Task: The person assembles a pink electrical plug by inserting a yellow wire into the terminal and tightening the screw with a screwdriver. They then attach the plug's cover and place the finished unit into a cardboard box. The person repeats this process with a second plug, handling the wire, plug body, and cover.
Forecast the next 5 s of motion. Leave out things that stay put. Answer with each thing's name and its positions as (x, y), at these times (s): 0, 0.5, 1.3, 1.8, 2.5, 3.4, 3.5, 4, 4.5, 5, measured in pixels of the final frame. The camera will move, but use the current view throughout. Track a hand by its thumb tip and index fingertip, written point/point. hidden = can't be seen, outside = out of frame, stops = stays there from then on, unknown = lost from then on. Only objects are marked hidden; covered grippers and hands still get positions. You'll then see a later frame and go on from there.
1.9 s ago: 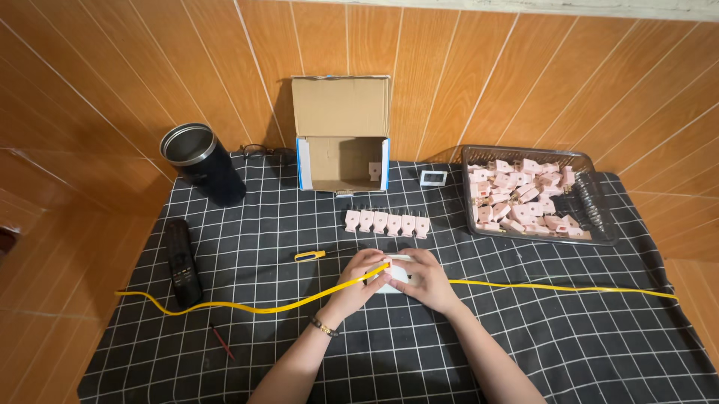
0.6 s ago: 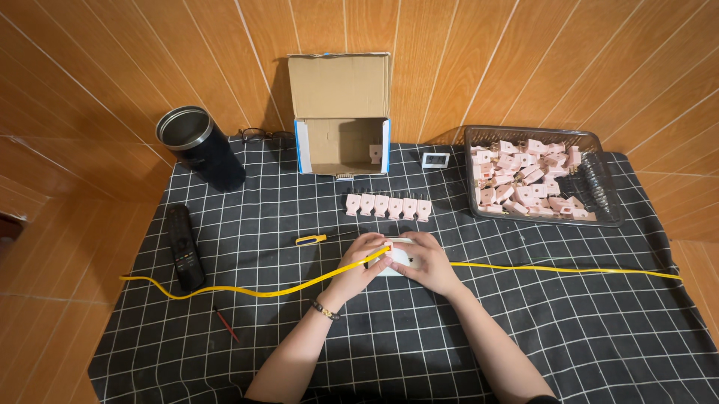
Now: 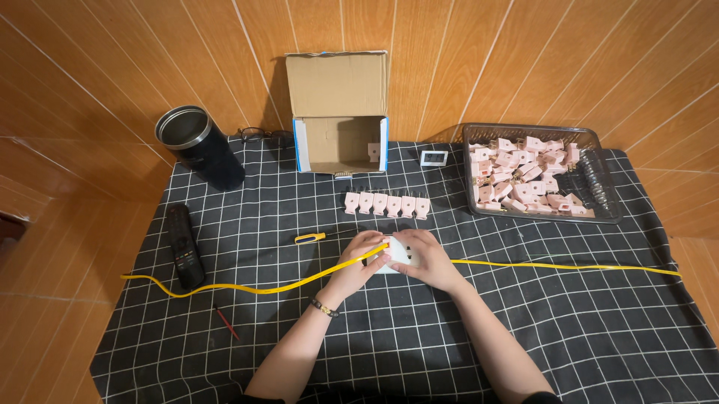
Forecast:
pink plug body: (386, 244) (387, 243) (409, 242) stops
yellow wire: (264, 292) (262, 285) (280, 272) (278, 278) (273, 280) stops
left hand: (388, 256)/(389, 238) (390, 258)/(388, 237) (413, 249)/(417, 233) (408, 263)/(410, 226) (396, 272)/(394, 232) stops
right hand: (392, 268)/(394, 237) (399, 275)/(398, 235) (398, 275)/(406, 217) (400, 260)/(407, 236) (399, 261)/(401, 240) stops

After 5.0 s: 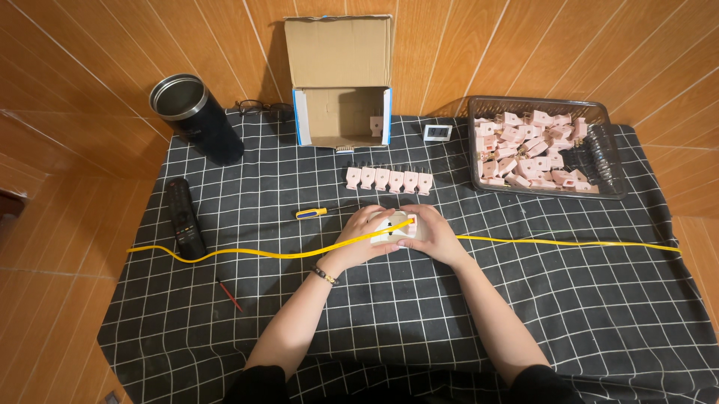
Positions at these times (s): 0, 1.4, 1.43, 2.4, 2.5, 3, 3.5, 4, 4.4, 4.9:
pink plug body: (411, 222) (373, 199) (371, 200) (399, 199) (405, 212) (396, 225) (391, 227) stops
yellow wire: (274, 255) (261, 293) (260, 295) (268, 273) (269, 275) (268, 276) (258, 277) (263, 279) stops
white power socket with yellow cord: (393, 228) (398, 232) (398, 231) (511, 225) stops
yellow-handled screwdriver: (319, 212) (319, 212) (319, 212) (319, 212) (319, 212) (319, 212) (324, 224) (355, 249) (357, 248) (367, 238)
left hand: (398, 246)/(395, 211) (378, 212)/(373, 192) (375, 212)/(369, 193) (371, 218)/(378, 204) (377, 232)/(384, 216) (337, 255)/(343, 253) (313, 233)/(322, 221) (351, 257)/(356, 244) (353, 252)/(368, 242) (371, 240)/(358, 248)
right hand: (397, 246)/(403, 211) (396, 261)/(400, 209) (396, 260)/(400, 209) (455, 236)/(452, 215) (427, 230)/(414, 213) (403, 219)/(392, 223) (383, 232)/(384, 224) stops

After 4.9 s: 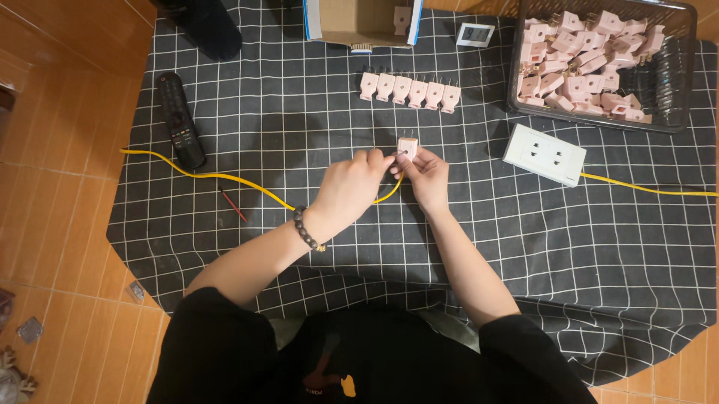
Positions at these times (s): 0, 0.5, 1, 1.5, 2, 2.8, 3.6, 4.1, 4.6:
yellow-handled screwdriver: (384, 159) (380, 156) (386, 154) (396, 153) (398, 153) (399, 156) (370, 142) (335, 140) (335, 140)
left hand: (389, 162)/(373, 170) (390, 165)/(391, 152) (391, 162)/(401, 153) (392, 158)/(390, 156) (393, 149)/(378, 153) (390, 153)/(376, 157) (363, 139)/(365, 128) (376, 155)/(382, 139) (405, 162)/(414, 133)
right hand: (398, 155)/(400, 147) (397, 157)/(401, 147) (399, 156)/(402, 146) (400, 155)/(403, 145) (400, 156)/(404, 146) (402, 155)/(405, 145) (402, 154)/(405, 143) (422, 149)/(405, 142) (417, 149)/(407, 139)

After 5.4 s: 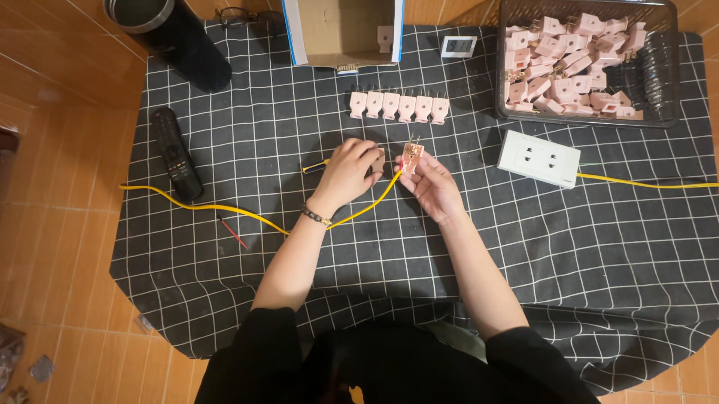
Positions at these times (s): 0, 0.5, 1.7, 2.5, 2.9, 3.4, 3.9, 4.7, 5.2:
yellow wire: (274, 226) (274, 225) (272, 230) (281, 237) (260, 226) (259, 225) (258, 226) (259, 232) (259, 232)
yellow-handled screwdriver: (322, 164) (322, 164) (322, 164) (327, 171) (366, 191) (367, 187) (367, 188) (379, 181) (377, 182)
left hand: (376, 175)/(379, 156) (402, 177)/(396, 187) (399, 185)/(397, 194) (329, 175)/(331, 158) (366, 194)/(371, 180) (365, 192)/(368, 179) (362, 195)/(367, 180) (375, 181)/(388, 173) (378, 183)/(375, 177)
right hand: (421, 160)/(410, 147) (420, 161)/(419, 141) (426, 156)/(419, 148) (429, 157)/(424, 153) (425, 159)/(422, 156) (424, 159)/(419, 155) (421, 160)/(418, 157) stops

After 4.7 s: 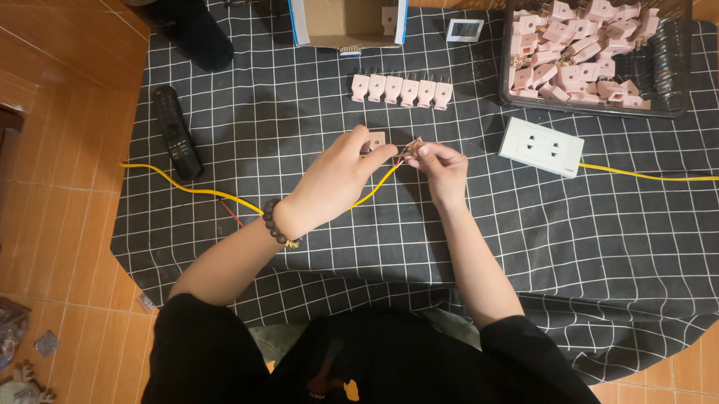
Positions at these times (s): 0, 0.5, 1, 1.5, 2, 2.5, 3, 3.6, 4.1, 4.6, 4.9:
yellow wire: (259, 211) (259, 211) (254, 208) (256, 209) (257, 207) (257, 212) (265, 218) (266, 217) (264, 222) (262, 228) (255, 236)
yellow-handled screwdriver: (379, 156) (377, 159) (373, 156) (375, 158) (378, 157) (333, 155) (324, 169) stops
brass plug prong: hidden hidden hidden hidden hidden hidden hidden (403, 142) (402, 144) (385, 165) (385, 165)
left hand: (375, 159)/(389, 152) (379, 163)/(376, 156) (369, 160)/(378, 150) (376, 165)/(381, 151) (372, 163)/(373, 156) (332, 161)/(331, 143) (385, 190)/(385, 182) (385, 182)/(389, 177) (380, 185)/(383, 180) (382, 192)/(387, 186) (372, 190)/(378, 184)
right hand: (421, 146)/(420, 145) (422, 147)/(419, 144) (419, 147)/(418, 144) (424, 146)/(421, 144) (424, 146)/(423, 142) (421, 147)/(418, 142) (421, 147)/(418, 141) (406, 155)/(409, 152) (402, 161)/(405, 155) (414, 155)/(409, 152) (405, 158)/(400, 157)

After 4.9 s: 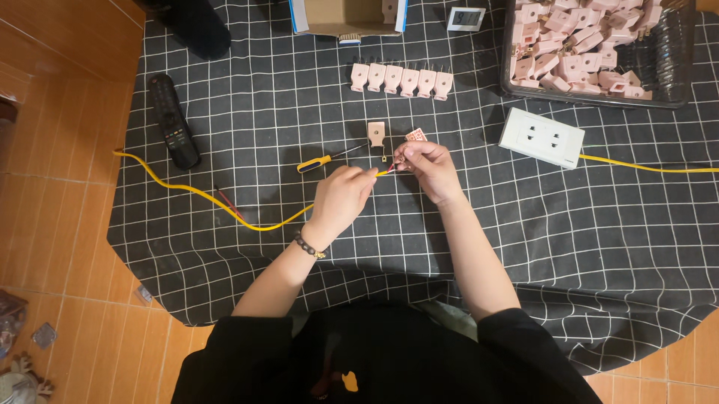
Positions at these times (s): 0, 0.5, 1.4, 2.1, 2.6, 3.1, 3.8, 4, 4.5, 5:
yellow wire: (253, 227) (259, 215) (259, 218) (257, 218) (262, 214) (262, 217) (256, 210) stops
yellow-handled screwdriver: (324, 159) (324, 159) (348, 179) (349, 173) (354, 170) (357, 169) (339, 158) (316, 157) (317, 166) (317, 166)
left hand: (371, 181)/(377, 175) (322, 164)/(325, 145) (349, 186)/(355, 173) (342, 183)/(352, 162) (350, 178)/(357, 162) (352, 170)/(353, 158) (333, 158)/(337, 143) (312, 163)/(313, 150) (377, 177)/(382, 168) (374, 176)/(381, 168)

